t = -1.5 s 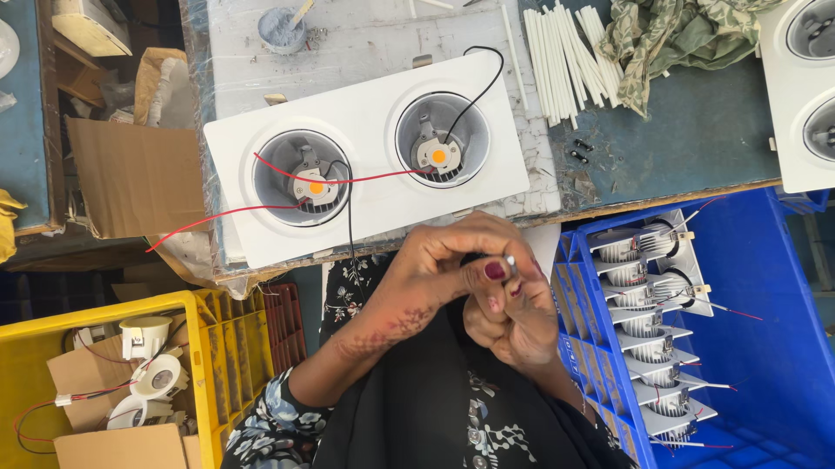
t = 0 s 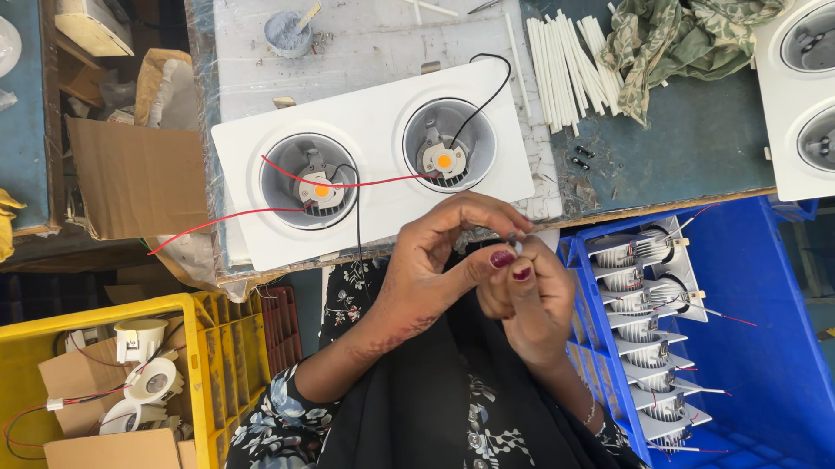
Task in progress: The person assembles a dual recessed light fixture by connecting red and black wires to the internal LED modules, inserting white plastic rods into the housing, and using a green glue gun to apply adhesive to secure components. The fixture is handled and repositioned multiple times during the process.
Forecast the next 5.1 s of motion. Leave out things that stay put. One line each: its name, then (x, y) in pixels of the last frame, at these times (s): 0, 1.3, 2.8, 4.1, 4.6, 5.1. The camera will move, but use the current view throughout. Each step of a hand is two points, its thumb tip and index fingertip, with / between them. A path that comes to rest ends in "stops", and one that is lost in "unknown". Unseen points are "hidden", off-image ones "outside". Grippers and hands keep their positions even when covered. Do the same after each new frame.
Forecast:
white dual recessed light fixture: (373, 162) (373, 162) (373, 162) (367, 167) (370, 157) (360, 147)
tiny silvery part: (517, 245) (502, 249) (489, 234) hidden hidden hidden
left hand: (513, 255)/(517, 231) (486, 250)/(497, 231) (475, 243)/(480, 225) (266, 197)/(262, 164) (276, 103)/(259, 89) (349, 127)/(316, 105)
right hand: (526, 269)/(510, 284) (506, 250)/(492, 270) (501, 245)/(506, 228) (521, 147)/(511, 139) (519, 197)/(517, 195) (502, 118)/(490, 108)

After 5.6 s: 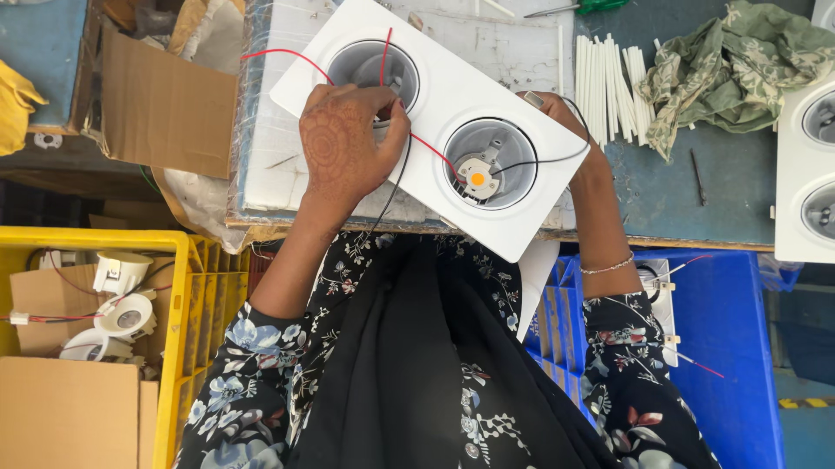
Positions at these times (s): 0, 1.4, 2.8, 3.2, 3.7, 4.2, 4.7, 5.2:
white dual recessed light fixture: (428, 125) (413, 136) (424, 136) stops
left hand: (401, 109)/(397, 107) (351, 117)/(260, 105) (414, 148)/(437, 116) (455, 142)/(450, 94) (454, 145)/(449, 92) (456, 144)/(451, 93) (457, 146)/(445, 94) (412, 211)/(339, 183)
right hand: (511, 124)/(512, 128) (509, 156)/(510, 151) (518, 156)/(520, 145) (519, 160)/(520, 146) (519, 151)/(521, 136) (516, 152)/(518, 135) (514, 151)/(516, 132) (510, 149)/(511, 127)

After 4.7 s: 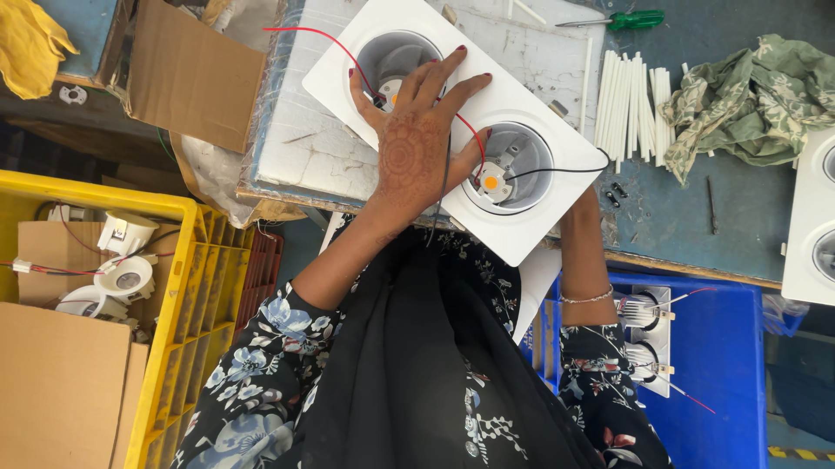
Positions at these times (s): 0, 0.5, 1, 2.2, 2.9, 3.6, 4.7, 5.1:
white dual recessed light fixture: (454, 122) (449, 126) (464, 118) (484, 109) (501, 107) (493, 116) (485, 118) (491, 125)
left hand: (488, 137)/(484, 82) (438, 196)/(369, 159) (469, 176)/(449, 142) (455, 158)/(465, 137) (460, 118)/(465, 99) (479, 101)/(475, 94) (493, 95)/(476, 106) (496, 96)/(477, 112)
right hand: (538, 153)/(542, 134) (534, 150)/(537, 129) (520, 173)/(551, 136) (577, 180)/(579, 165) (563, 204)/(533, 178) (548, 194)/(507, 201) (535, 186)/(539, 176) (531, 185)/(533, 174)

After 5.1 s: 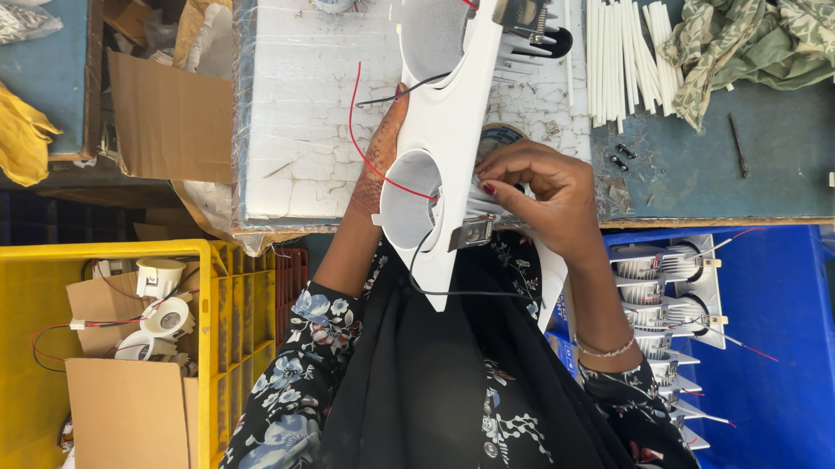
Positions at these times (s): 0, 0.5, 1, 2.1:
white dual recessed light fixture: (441, 124) (458, 122) (463, 122) (461, 115)
left hand: (445, 87)/(436, 105) (453, 89)/(443, 115) (460, 91)/(446, 124) (468, 95)/(450, 142)

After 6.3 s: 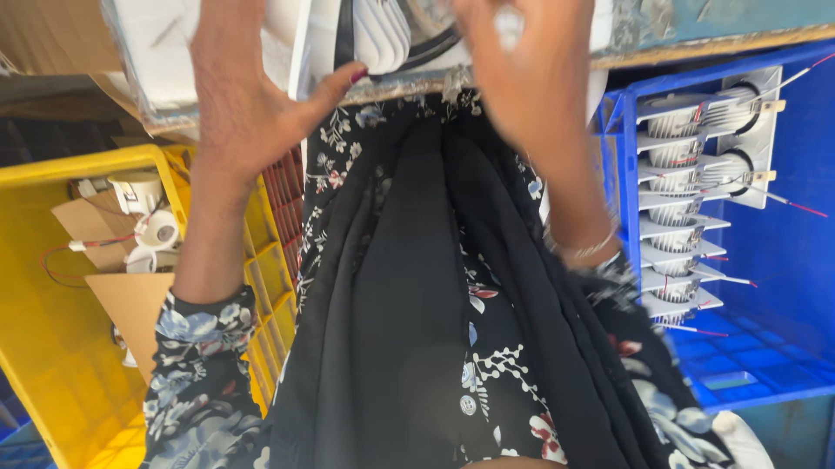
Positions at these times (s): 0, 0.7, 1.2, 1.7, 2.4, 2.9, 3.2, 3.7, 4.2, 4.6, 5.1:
white dual recessed light fixture: (320, 26) outside outside outside outside outside outside outside outside outside outside
left hand: (350, 80)/outside (381, 108)/outside outside outside (252, 30)/outside (276, 9)/outside (443, 100)/outside (430, 38)/outside (485, 91)/(489, 60) (477, 30)/(471, 9) outside
right hand: (465, 4)/(473, 4) (399, 66)/(411, 69) outside outside outside outside outside outside outside outside outside

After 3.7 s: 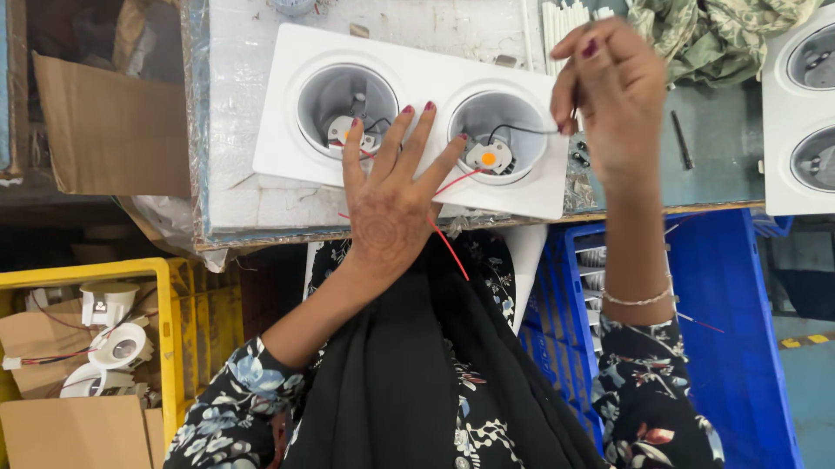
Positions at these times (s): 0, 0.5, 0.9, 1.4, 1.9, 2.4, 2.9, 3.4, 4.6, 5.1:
white dual recessed light fixture: (415, 124) (402, 136) (406, 133) (408, 109) (410, 118) (400, 103) (390, 83) (397, 80) (386, 87) (383, 95)
left hand: (424, 186)/(456, 137) (464, 222)/(461, 198) (455, 183)/(446, 166) (447, 155)/(439, 137) (438, 159)/(432, 141) (422, 156)/(430, 146) (429, 146)/(432, 129) (439, 137)/(440, 118) (451, 88)/(433, 32) (444, 98)/(438, 39)
right hand: (594, 39)/(562, 57) (547, 87)/(523, 104) (545, 96)/(525, 111) (561, 91)/(532, 105) (560, 112)/(558, 97) (494, 197)/(522, 153) (452, 168)/(469, 140) (522, 125)/(537, 105) (516, 101)/(514, 85) (526, 11)/(509, 16)

